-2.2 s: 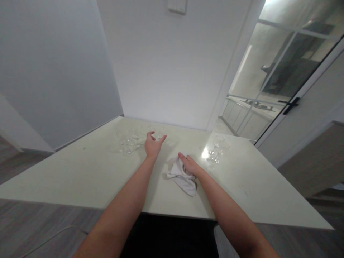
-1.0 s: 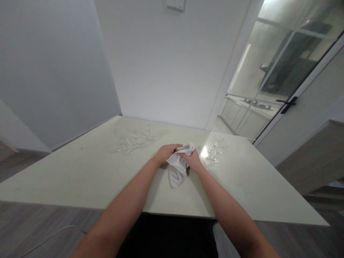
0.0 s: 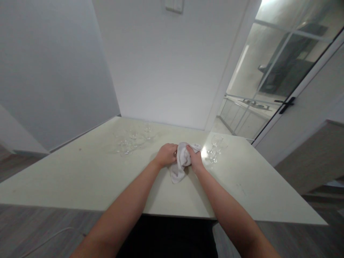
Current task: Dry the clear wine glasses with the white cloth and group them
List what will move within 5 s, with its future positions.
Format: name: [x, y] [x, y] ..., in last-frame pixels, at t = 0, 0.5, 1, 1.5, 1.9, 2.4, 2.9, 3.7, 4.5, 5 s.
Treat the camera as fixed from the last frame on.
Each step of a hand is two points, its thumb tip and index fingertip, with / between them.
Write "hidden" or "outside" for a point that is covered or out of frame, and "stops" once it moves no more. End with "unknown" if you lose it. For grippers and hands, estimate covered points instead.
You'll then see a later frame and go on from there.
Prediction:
white cloth: [181, 162] [179, 162] [178, 163] [179, 163] [179, 164] [180, 166] [179, 168] [179, 167] [180, 168] [182, 169]
left hand: [178, 155]/[178, 154] [179, 149]/[177, 150] [176, 142]/[175, 149] [177, 143]/[177, 147] [180, 147]/[178, 146] [177, 143]/[176, 144] [174, 143]/[174, 150] [175, 140]/[176, 148] [175, 142]/[175, 144] [177, 145]/[178, 147]
right hand: [187, 147]/[187, 147] [184, 148]/[184, 147] [178, 154]/[182, 149] [184, 150]/[184, 150] [188, 146]/[187, 147] [184, 149]/[184, 148] [178, 158]/[183, 150] [179, 155]/[185, 147] [181, 155]/[180, 153] [182, 155]/[181, 157]

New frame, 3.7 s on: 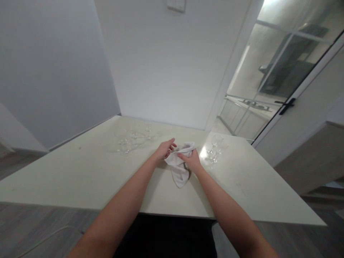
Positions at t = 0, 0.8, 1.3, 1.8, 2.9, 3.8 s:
right hand: [179, 155]/[185, 146] [181, 155]/[180, 152] [182, 155]/[181, 156] unknown

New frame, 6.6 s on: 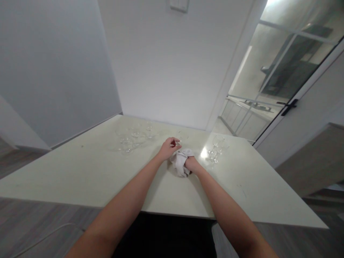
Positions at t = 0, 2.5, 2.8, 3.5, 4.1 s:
white cloth: [181, 163] [174, 165] [174, 168] [174, 173] [178, 164]
clear wine glass: [182, 138] [217, 164] stops
clear wine glass: [150, 130] [150, 130] [150, 130] [150, 131] [172, 130]
left hand: [181, 146]/[179, 143] [210, 169]/[215, 171] [192, 141]/[190, 139] [158, 135]/[147, 132] [172, 138]/[168, 141]
right hand: [179, 156]/[175, 156] [193, 144]/[190, 147] unknown

